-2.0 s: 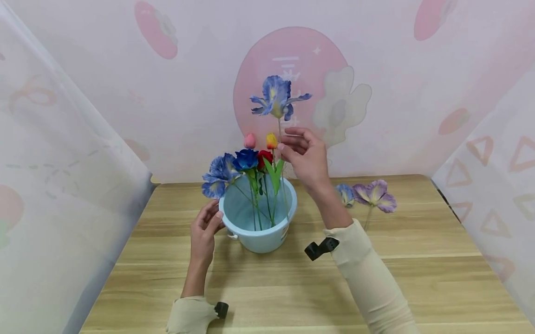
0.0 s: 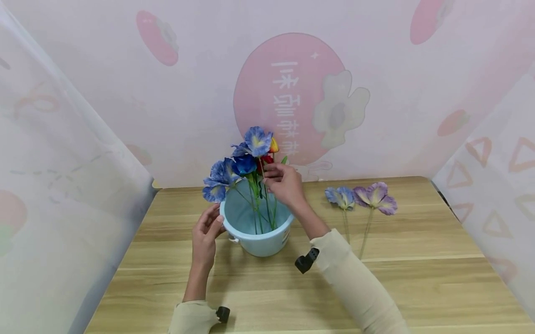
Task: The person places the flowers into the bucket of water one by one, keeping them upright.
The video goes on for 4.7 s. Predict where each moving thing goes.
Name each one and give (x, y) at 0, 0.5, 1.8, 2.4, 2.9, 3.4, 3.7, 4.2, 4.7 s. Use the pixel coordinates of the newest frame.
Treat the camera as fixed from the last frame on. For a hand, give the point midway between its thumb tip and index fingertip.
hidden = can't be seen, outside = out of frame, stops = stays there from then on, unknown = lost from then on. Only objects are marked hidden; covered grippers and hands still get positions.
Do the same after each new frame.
blue iris flower: (342, 199) (342, 199) (342, 199) (342, 199) (342, 199) (343, 199) (342, 200) (337, 188) (349, 179)
right hand: (254, 174) (268, 175) (327, 196) (336, 205) (339, 212) (336, 217) (333, 221) (333, 214) (336, 206)

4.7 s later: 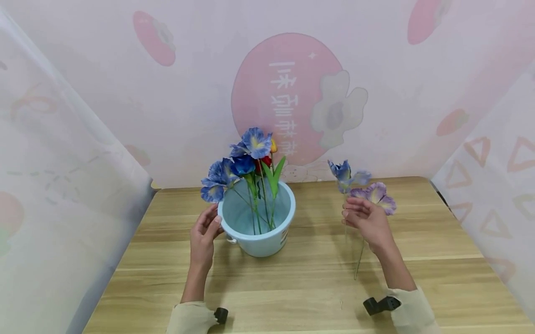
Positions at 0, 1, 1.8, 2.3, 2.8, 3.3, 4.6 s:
blue iris flower: (346, 179) (319, 143) (257, 129) (219, 141) (217, 145) (220, 160) (218, 166)
right hand: (334, 206) (308, 181) (253, 167) (225, 175) (222, 175) (226, 186) (240, 190)

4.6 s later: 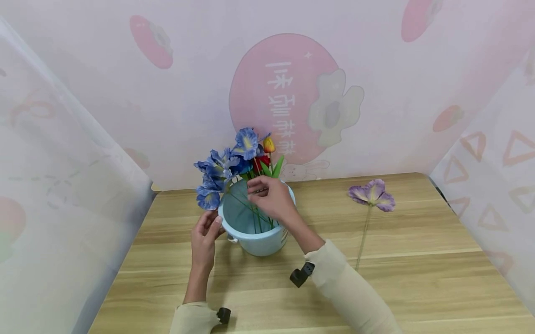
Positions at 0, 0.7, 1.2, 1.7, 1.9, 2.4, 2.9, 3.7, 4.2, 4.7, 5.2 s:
purple iris flower: (371, 198) (371, 198) (371, 198) (371, 198) (371, 198) (371, 198) (371, 198) (371, 196) (367, 189) (371, 177) (367, 162)
right hand: (239, 190) (287, 188) (325, 192) (354, 199) (358, 201) (360, 207) (361, 214) (353, 220) (354, 217) (354, 209) (349, 201)

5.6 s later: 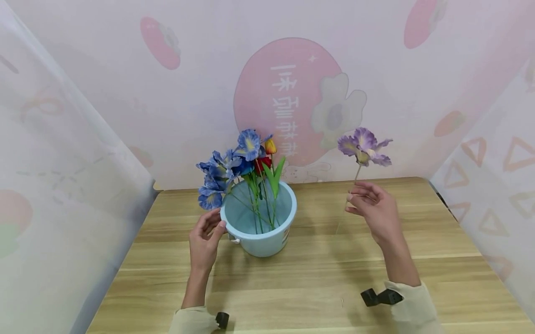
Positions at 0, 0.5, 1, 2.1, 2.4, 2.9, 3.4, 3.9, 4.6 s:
purple iris flower: (363, 151) (349, 126) (331, 114) (291, 134) (288, 139) (287, 151) (278, 168) (281, 170) (288, 167)
right hand: (338, 189) (321, 169) (305, 159) (275, 174) (274, 178) (273, 178) (272, 178) (275, 178) (286, 183)

